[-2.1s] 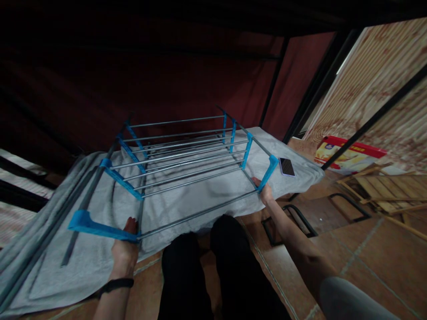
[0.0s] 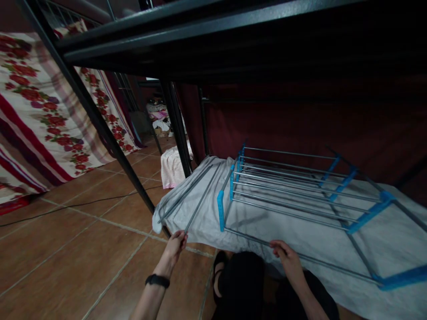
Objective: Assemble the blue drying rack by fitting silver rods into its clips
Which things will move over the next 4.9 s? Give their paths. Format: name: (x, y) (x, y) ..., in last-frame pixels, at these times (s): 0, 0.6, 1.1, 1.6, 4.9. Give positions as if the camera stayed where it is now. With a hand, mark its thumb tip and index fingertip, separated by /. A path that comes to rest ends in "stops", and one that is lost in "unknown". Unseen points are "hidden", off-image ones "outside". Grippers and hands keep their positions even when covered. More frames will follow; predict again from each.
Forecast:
silver metal rod: (200, 203) (261, 253) (288, 250) (288, 245) (277, 239)
left hand: (188, 232)/(187, 235) (193, 286)/(194, 279) (250, 259)/(252, 247) (267, 251)/(270, 242) (319, 254)/(327, 251)
right hand: (277, 248)/(271, 245) (296, 244)/(290, 231) (349, 249)/(340, 250) (351, 251)/(342, 249) unknown

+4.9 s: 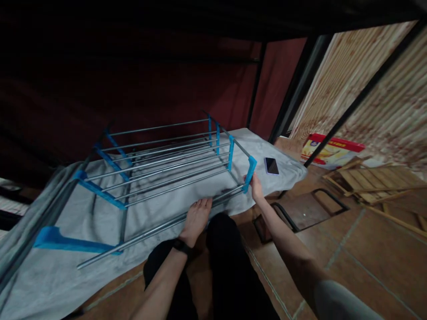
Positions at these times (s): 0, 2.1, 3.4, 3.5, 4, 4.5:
blue and silver drying rack: hidden (177, 177) (172, 173) (168, 174) (177, 175) (177, 175)
silver metal rod: (177, 220) (186, 217) (186, 215) (184, 213) (188, 214) (187, 215)
left hand: (205, 209)/(211, 201) (183, 250)/(189, 241) (108, 253)/(106, 250) (104, 256)/(105, 249) (102, 257)/(109, 246) (105, 256)/(111, 250)

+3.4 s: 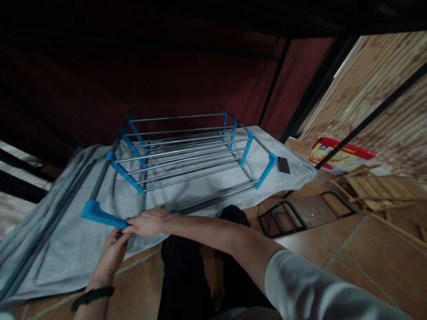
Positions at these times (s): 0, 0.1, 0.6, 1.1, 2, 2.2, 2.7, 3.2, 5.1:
blue and silver drying rack: (190, 162) (187, 162) (197, 164) (197, 164) (197, 164) (197, 164) (199, 165) (201, 166) (192, 166)
left hand: (133, 231)/(131, 228) (131, 232)/(130, 227) (130, 233)/(134, 225) (132, 232)/(136, 228) (133, 232)/(134, 225) (134, 231)/(136, 224) (136, 227)/(134, 223) (140, 231)/(136, 226) (93, 182)/(113, 186)
right hand: (120, 235)/(130, 228) (122, 235)/(129, 230) (131, 236)/(127, 228) (132, 235)/(127, 229) (134, 233)/(127, 224) (134, 233)/(128, 224) (138, 229)/(130, 224) (140, 230)/(144, 226) (270, 143)/(261, 152)

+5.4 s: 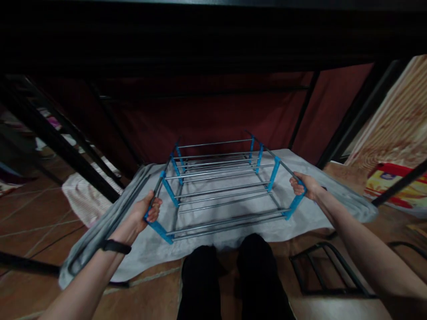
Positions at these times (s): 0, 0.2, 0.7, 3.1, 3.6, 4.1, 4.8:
blue and silver drying rack: (220, 185) (221, 187) (222, 186) (214, 180) stops
left hand: (154, 193)/(159, 202) (155, 192)/(159, 202) (157, 192)/(161, 201) (263, 165)/(264, 165) stops
right hand: (292, 174)/(295, 182) (292, 174)/(294, 181) (291, 173)/(292, 180) (271, 157)/(273, 164) stops

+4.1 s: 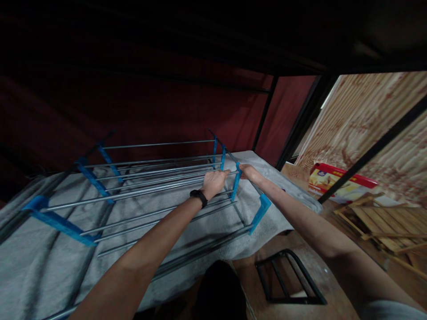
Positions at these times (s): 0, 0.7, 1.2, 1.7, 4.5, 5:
blue and silver drying rack: (162, 196) (162, 196) (163, 197) (164, 201) (139, 236) (139, 236)

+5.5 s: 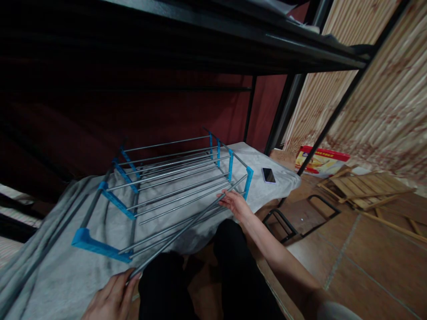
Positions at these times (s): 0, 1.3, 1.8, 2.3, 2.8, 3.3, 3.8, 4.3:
silver metal rod: (193, 222) (186, 211) (188, 214) (191, 212) (196, 210) (194, 209) (194, 208) (194, 212)
left hand: (134, 284)/(137, 272) (131, 251)/(133, 239) (135, 252)/(135, 248) (136, 252)/(138, 248) (139, 251)/(141, 247) (132, 254)/(136, 239) (53, 274)/(63, 263) (86, 266)/(94, 264)
right hand: (225, 191)/(224, 192) (214, 203)/(211, 205) (192, 218)/(185, 212) (191, 217)/(188, 215) (189, 220)/(182, 217) (158, 234)/(142, 237) (153, 234)/(143, 236) (148, 243)/(136, 245)

